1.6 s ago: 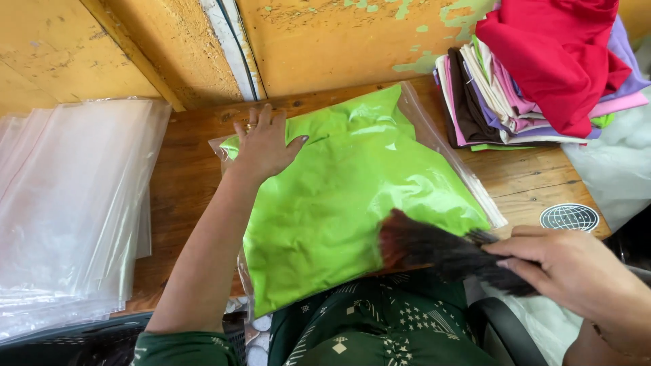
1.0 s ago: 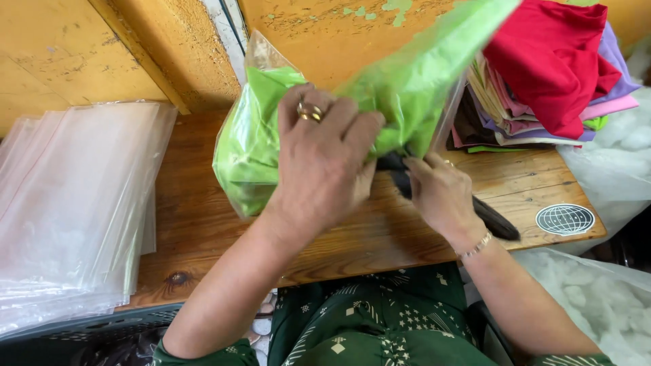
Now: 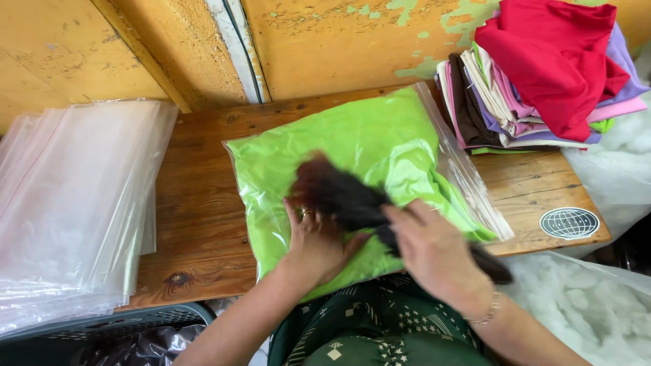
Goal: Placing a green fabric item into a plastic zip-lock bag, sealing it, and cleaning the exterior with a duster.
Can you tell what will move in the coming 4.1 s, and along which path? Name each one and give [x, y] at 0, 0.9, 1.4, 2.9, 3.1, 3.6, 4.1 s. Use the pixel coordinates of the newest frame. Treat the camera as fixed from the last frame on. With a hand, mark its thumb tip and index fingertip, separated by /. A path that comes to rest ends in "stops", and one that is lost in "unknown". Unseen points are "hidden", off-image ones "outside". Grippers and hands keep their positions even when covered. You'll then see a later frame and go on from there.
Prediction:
black feather duster: [381, 213] [332, 197] [412, 159] [340, 218] [403, 167] [313, 220] [395, 160]
left hand: [367, 230]/[346, 192] [366, 242]/[344, 216] [369, 238]/[344, 195] [369, 239]/[343, 196] [368, 239]/[343, 196] [367, 244]/[346, 212] [367, 239]/[342, 197]
right hand: [402, 228]/[390, 211] [341, 203]/[335, 200] [418, 176]/[417, 170] [363, 215]/[362, 219] [409, 182]/[409, 183] [320, 219]/[316, 220] [403, 173]/[409, 173]

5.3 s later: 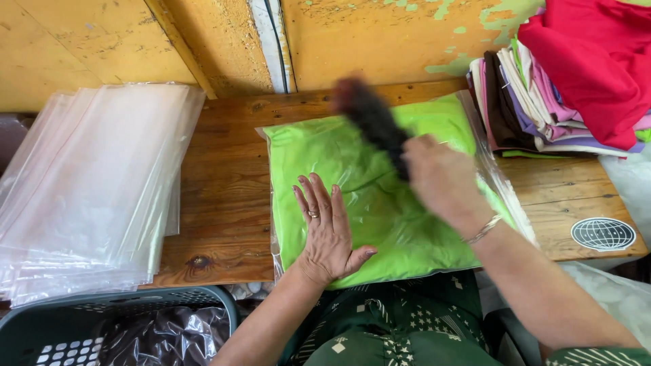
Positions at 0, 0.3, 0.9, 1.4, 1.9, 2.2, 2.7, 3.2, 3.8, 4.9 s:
green fabric item in clear zip-lock bag: [387, 193] [390, 193] [386, 187] [390, 188] [391, 191] [379, 197] [333, 193] [333, 200] [316, 203] [227, 257]
black feather duster: [397, 147] [367, 153] [448, 181] [407, 206] [378, 212] [472, 161] [464, 191] [530, 182] [514, 183] hidden
left hand: [378, 253]/[335, 183] [371, 252]/[332, 183] [372, 236]/[344, 177] [379, 226]/[359, 198] [372, 223]/[344, 191] [373, 238]/[338, 201] [341, 224]/[296, 196] [309, 158]/[279, 131] [275, 159]/[245, 169] outside/[99, 358]
right hand: [413, 164]/[413, 165] [373, 156]/[372, 154] [459, 198]/[462, 197] [427, 219]/[425, 217] [398, 217]/[393, 216] [477, 173]/[477, 170] [481, 206]/[471, 200] [510, 194]/[514, 180] [398, 202]/[401, 190] [362, 207]/[368, 195]

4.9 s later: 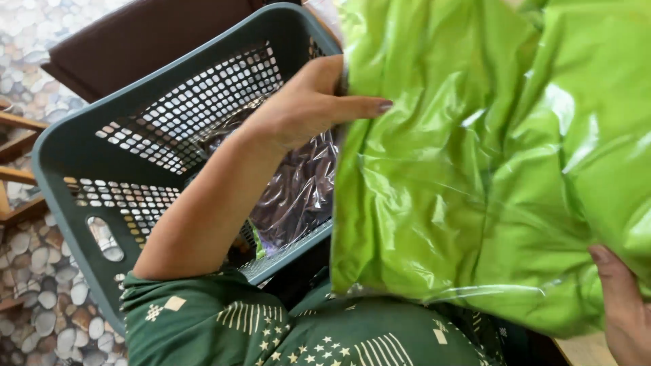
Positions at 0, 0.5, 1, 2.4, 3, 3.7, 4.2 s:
green fabric item in clear zip-lock bag: [493, 147] [271, 101] [282, 150] [288, 140] [282, 133] [289, 136] [296, 149]
left hand: [384, 110]/[383, 96] [175, 117]/[170, 87] [208, 145]/[207, 150] [296, 107]/[279, 90] [294, 219]/[293, 183] [297, 230]/[297, 189] [291, 237]/[277, 217]
right hand: [611, 261]/[610, 256] [378, 114]/[383, 77] [336, 128]/[336, 107] [334, 203]/[346, 178] [334, 200]/[344, 187] [338, 199]/[350, 193] [357, 229]/[370, 200]

